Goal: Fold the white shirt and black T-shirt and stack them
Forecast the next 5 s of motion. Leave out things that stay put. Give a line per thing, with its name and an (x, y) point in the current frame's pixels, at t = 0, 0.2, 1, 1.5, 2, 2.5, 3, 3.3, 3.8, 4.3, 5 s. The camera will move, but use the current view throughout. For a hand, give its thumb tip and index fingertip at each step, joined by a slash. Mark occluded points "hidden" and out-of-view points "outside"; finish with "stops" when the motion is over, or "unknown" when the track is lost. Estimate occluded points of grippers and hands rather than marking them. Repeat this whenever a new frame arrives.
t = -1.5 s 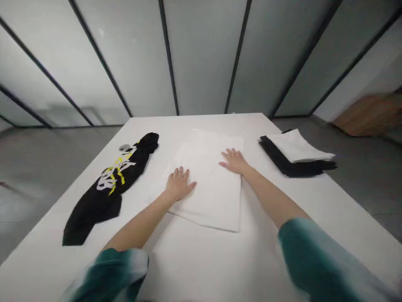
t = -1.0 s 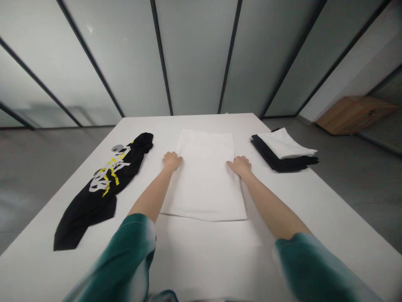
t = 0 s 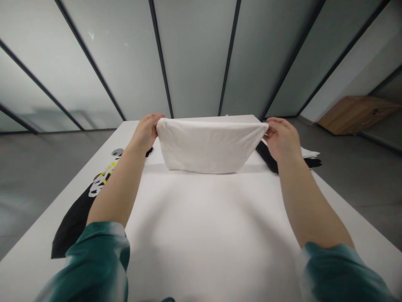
white shirt: (207, 146) (206, 147) (201, 161) (204, 169) (203, 168) (205, 168) (206, 167) (207, 172) (203, 173) stops
left hand: (160, 117)/(162, 118) (164, 108)/(166, 114) (175, 172)/(173, 166) (177, 163)/(174, 156) (192, 171)/(186, 162) (187, 199)/(189, 189) (179, 195)/(181, 194) (178, 165)/(172, 170) (190, 164)/(187, 153) (188, 173)/(185, 164) (184, 170)/(180, 162)
right hand: (265, 124)/(269, 122) (254, 117)/(256, 115) (236, 164)/(234, 161) (207, 192)/(208, 188) (217, 186)/(219, 175) (218, 197)/(216, 187) (235, 192)/(227, 189) (236, 167)/(232, 163) (212, 160)/(211, 153) (220, 168)/(219, 161) (219, 170)/(220, 164)

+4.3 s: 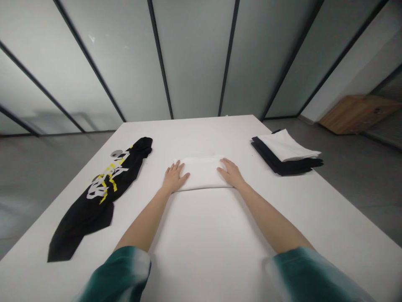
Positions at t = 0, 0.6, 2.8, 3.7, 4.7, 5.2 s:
white shirt: (203, 174) (202, 173) hidden (295, 148) stops
left hand: (188, 174)/(184, 165) (183, 171)/(180, 163) (179, 168)/(178, 165) (179, 169)/(179, 167) (178, 168)/(175, 161) (147, 170)/(143, 167)

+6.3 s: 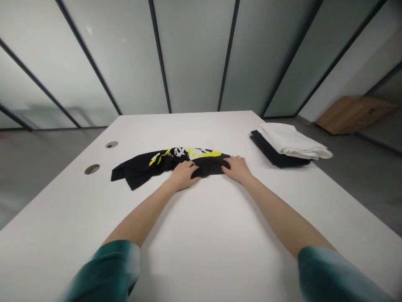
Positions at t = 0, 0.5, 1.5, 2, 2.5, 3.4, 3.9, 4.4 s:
black T-shirt with graffiti print: (176, 161) (184, 164) (208, 147) (196, 149) (200, 154) (203, 162) (205, 171) (205, 175)
left hand: (199, 177)/(198, 171) (185, 153)/(186, 160) (173, 120)/(171, 110) (188, 168)/(184, 159) (189, 162)/(187, 165) (190, 170)/(191, 162) (188, 171)/(181, 167) (190, 176)/(184, 162)
right hand: (223, 166)/(223, 160) (222, 161)/(224, 166) (250, 112)/(251, 102) (200, 169)/(206, 166) (218, 157)/(216, 160) (219, 172)/(220, 164) (225, 174)/(225, 168) (218, 179)/(222, 168)

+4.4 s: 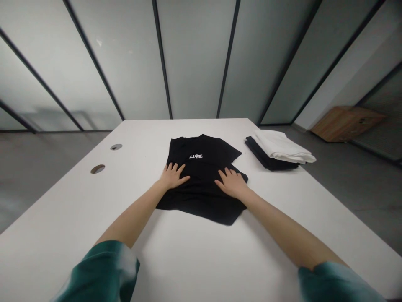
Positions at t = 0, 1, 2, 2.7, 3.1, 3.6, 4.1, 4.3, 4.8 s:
black T-shirt with graffiti print: (202, 176) (204, 182) (204, 182) (203, 183) (203, 183) (203, 183) (202, 182) (203, 182) (196, 183)
left hand: (189, 178)/(183, 165) (192, 174)/(189, 165) (192, 174)/(189, 165) (192, 174)/(189, 164) (193, 174)/(189, 165) (191, 170)/(189, 163) (179, 167)/(176, 157) (181, 162)/(182, 160) unknown
right hand: (215, 181)/(219, 171) (241, 149)/(242, 146) (220, 164)/(218, 161) (210, 162)/(214, 155) (210, 158)/(217, 152) (222, 155)/(221, 154) (225, 173)/(232, 169) (232, 162)/(230, 161) (231, 163)/(229, 164)

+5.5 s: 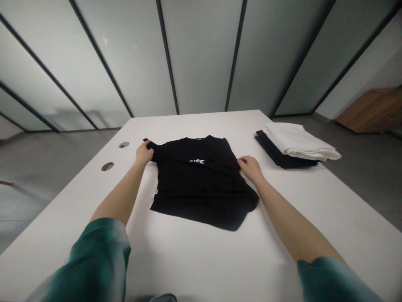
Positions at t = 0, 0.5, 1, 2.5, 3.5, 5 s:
black T-shirt with graffiti print: (200, 180) (202, 180) (203, 187) (203, 166) (205, 175) (202, 148)
left hand: (152, 152)/(152, 143) (166, 147)/(168, 145) (176, 142)/(176, 147) (165, 185)/(163, 179) (183, 172)/(178, 162) (168, 139)/(173, 137)
right hand: (239, 161)/(236, 162) (240, 160)/(237, 160) (225, 141)/(224, 146) (250, 180)/(247, 173) (226, 173)/(230, 163) (241, 133)/(235, 135)

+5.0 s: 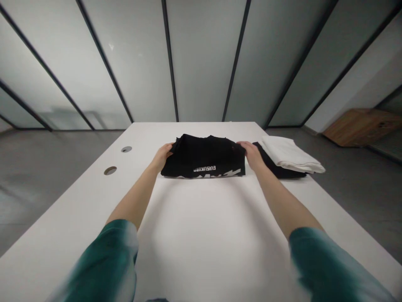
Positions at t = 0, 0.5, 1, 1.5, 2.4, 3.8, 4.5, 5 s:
black T-shirt with graffiti print: (204, 157) (203, 158) (203, 158) (204, 174) (204, 178) (203, 170) (207, 180) (210, 180)
left hand: (174, 147)/(177, 145) (190, 168)/(183, 159) (169, 173)/(163, 171) (161, 192)/(156, 192) (169, 166)/(169, 162) (169, 179)/(163, 176) (187, 216)/(187, 218) (198, 156)/(192, 155)
right hand: (240, 146)/(234, 146) (217, 167)/(222, 159) (241, 173)/(244, 172) (250, 195)/(255, 197) (238, 166)/(238, 162) (242, 174)/(242, 173) (251, 162)/(250, 157) (237, 189)/(240, 197)

